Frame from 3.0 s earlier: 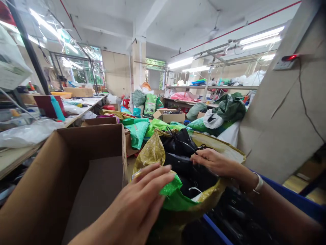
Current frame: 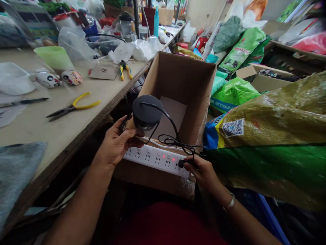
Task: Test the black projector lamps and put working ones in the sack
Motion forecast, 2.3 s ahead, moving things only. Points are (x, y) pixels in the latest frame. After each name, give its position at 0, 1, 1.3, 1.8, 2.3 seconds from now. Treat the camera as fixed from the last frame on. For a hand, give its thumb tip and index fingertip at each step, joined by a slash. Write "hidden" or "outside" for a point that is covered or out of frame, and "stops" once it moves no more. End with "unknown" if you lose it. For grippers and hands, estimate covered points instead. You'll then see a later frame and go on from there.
black projector lamp: (147, 114) (159, 122) (161, 120) (157, 116) (159, 119)
left hand: (139, 131)/(133, 116) (151, 132)/(146, 121) (154, 129)/(149, 119) (155, 123)/(151, 117) (156, 126)/(152, 118)
right hand: (185, 163)/(183, 163) (189, 167)/(181, 163) (185, 171)/(176, 166) (180, 171)/(176, 166) (181, 174)/(175, 167)

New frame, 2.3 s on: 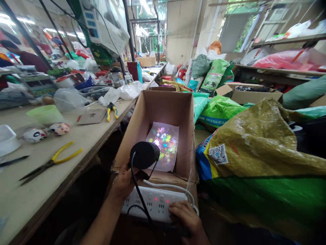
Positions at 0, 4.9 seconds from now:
right hand: (177, 223)/(169, 214) outside

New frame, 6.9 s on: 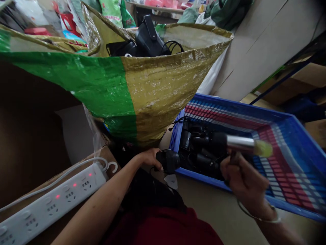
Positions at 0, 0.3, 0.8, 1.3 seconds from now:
black projector lamp: (168, 161) (169, 160) (170, 165) (170, 169)
small yellow-tipped mallet: (236, 157) (203, 163) (203, 163) (192, 164)
left hand: (161, 171)/(163, 157) (163, 171)/(163, 155) (160, 157)/(164, 167) (160, 161)/(163, 157)
right hand: (214, 167)/(209, 155) (205, 172)/(199, 161) (193, 176)/(193, 154) (182, 171)/(182, 160)

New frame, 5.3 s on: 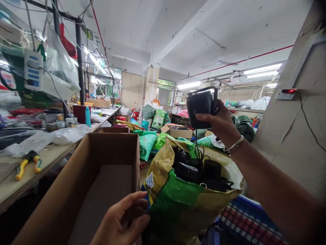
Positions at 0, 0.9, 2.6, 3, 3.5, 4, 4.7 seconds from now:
black projector lamp: (202, 109) (110, 171) (26, 176) (45, 198) (72, 210) (81, 197) (85, 197)
left hand: (148, 213)/(148, 196) (92, 189)/(89, 145) (12, 223)/(10, 220) outside outside/(41, 244) (67, 216)/(66, 207) (66, 214)/(61, 208)
right hand: (197, 114)/(206, 102) (119, 193)/(110, 156) (141, 233)/(144, 223) outside outside unknown

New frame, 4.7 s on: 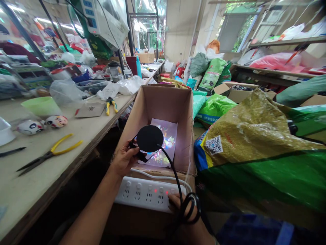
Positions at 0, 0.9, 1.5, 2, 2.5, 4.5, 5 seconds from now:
black projector lamp: (150, 140) (168, 157) (194, 204) (216, 222) (218, 227) hidden hidden
left hand: (140, 149)/(136, 142) (155, 169)/(155, 162) (181, 226)/(193, 214) outside/(191, 185) outside/(202, 189) unknown
right hand: (175, 205)/(166, 197) (189, 191)/(188, 184) (198, 233)/(196, 200) outside outside/(205, 227) outside unknown

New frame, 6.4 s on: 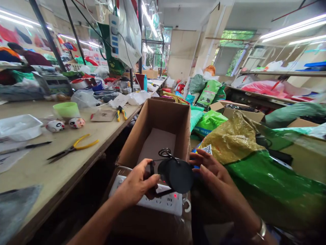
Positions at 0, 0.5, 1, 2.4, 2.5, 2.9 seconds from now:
black projector lamp: (176, 175) (176, 197) (176, 227) (158, 157) stops
left hand: (163, 174)/(159, 166) (171, 189)/(172, 173) (149, 204)/(154, 183) (147, 162)/(142, 159) (147, 161)/(142, 158) (147, 159)/(144, 155)

